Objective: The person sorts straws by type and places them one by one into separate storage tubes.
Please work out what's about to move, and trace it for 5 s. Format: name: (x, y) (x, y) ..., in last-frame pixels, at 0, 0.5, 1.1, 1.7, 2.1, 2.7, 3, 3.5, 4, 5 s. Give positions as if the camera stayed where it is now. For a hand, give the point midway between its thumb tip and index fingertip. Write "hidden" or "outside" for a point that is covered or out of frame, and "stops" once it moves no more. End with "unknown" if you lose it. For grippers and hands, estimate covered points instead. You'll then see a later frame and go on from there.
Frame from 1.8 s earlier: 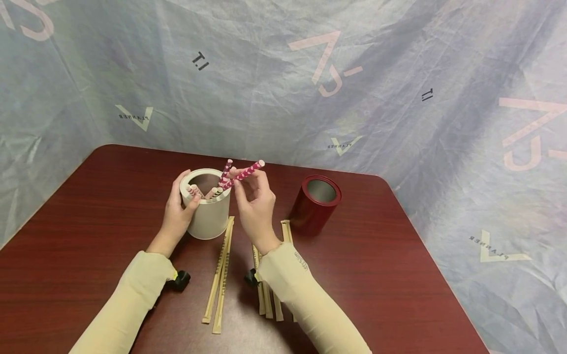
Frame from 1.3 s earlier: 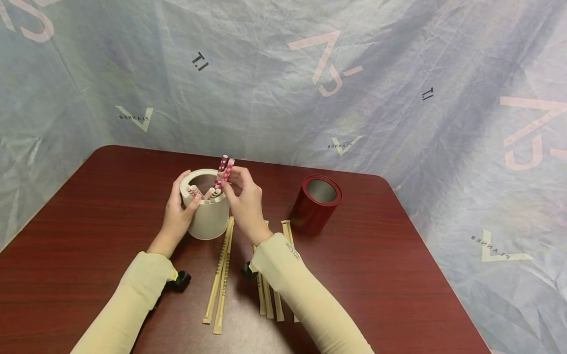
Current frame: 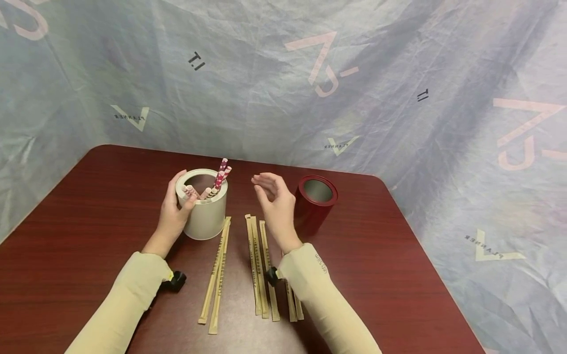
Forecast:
left hand: (190, 183) (191, 183) (191, 183) (188, 184) (178, 185) (186, 222) (203, 244) (213, 253) (219, 256) (221, 257)
right hand: (257, 180) (309, 179) (324, 184) (323, 188) stops

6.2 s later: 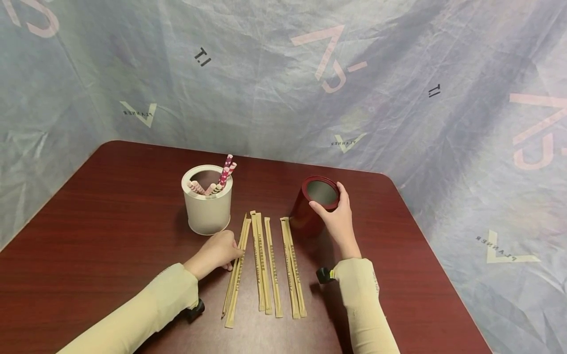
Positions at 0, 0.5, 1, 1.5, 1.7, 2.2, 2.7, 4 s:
brown paper-wrapped straw: (234, 266) (234, 266) (236, 265) (234, 262) (231, 259) (239, 245) (257, 219) (289, 180)
brown paper-wrapped straw: (238, 269) (240, 270) (258, 274) stops
left hand: (238, 255) (238, 257) (238, 256) (238, 253) (240, 249) (249, 236) (261, 224) (299, 181)

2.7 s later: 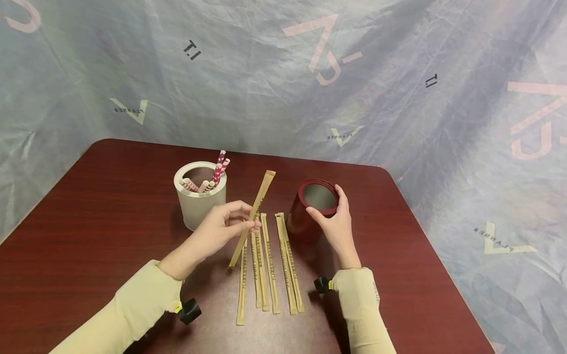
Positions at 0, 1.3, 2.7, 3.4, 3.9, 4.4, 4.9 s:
brown paper-wrapped straw: (252, 216) (283, 176) (306, 185) (307, 186) (307, 186) (316, 192) (316, 192)
left hand: (255, 221) (292, 177) (310, 186) (310, 184) (308, 185) (298, 189) (277, 194)

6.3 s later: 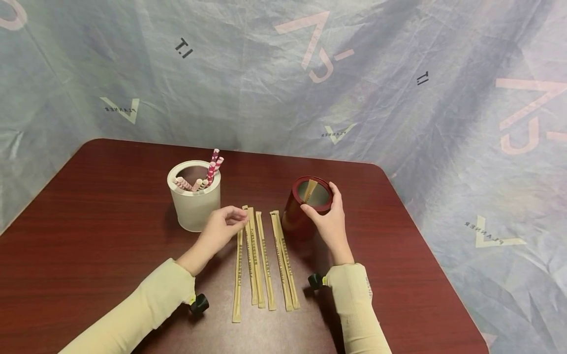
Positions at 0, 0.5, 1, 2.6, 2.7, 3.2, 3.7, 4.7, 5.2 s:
brown paper-wrapped straw: (238, 266) (238, 266) (238, 266) (225, 261) (224, 260) (224, 257) (225, 255) (235, 211) (243, 182)
left hand: (246, 220) (246, 231) (243, 241) (238, 240) (237, 240) (239, 239) (238, 234) (239, 195) (248, 179)

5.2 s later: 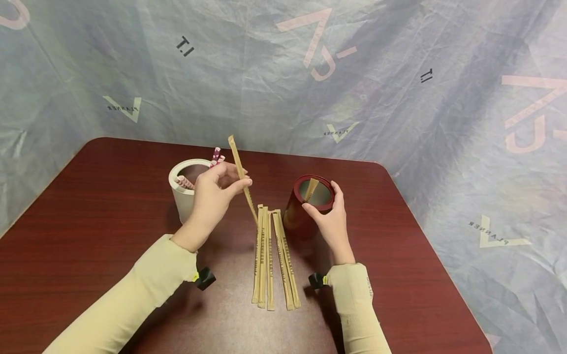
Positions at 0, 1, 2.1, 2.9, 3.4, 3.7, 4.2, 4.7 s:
brown paper-wrapped straw: (244, 181) (281, 185) (296, 190) (300, 187) (302, 187) (303, 188) (312, 198) (312, 198)
left hand: (249, 178) (287, 187) (300, 191) (306, 192) (304, 196) (308, 195) (305, 193) (287, 201)

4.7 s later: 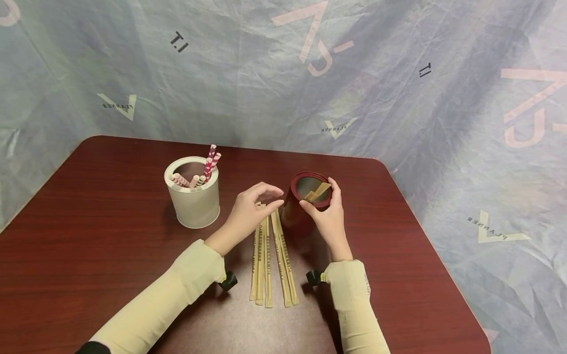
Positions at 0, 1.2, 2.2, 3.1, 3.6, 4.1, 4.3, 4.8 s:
brown paper-wrapped straw: (256, 252) (256, 252) (257, 251) (255, 250) (255, 248) (256, 247) (254, 248) (251, 238)
left hand: (284, 199) (258, 222) (259, 230) (257, 229) (258, 228) (257, 226) (257, 227) (256, 216)

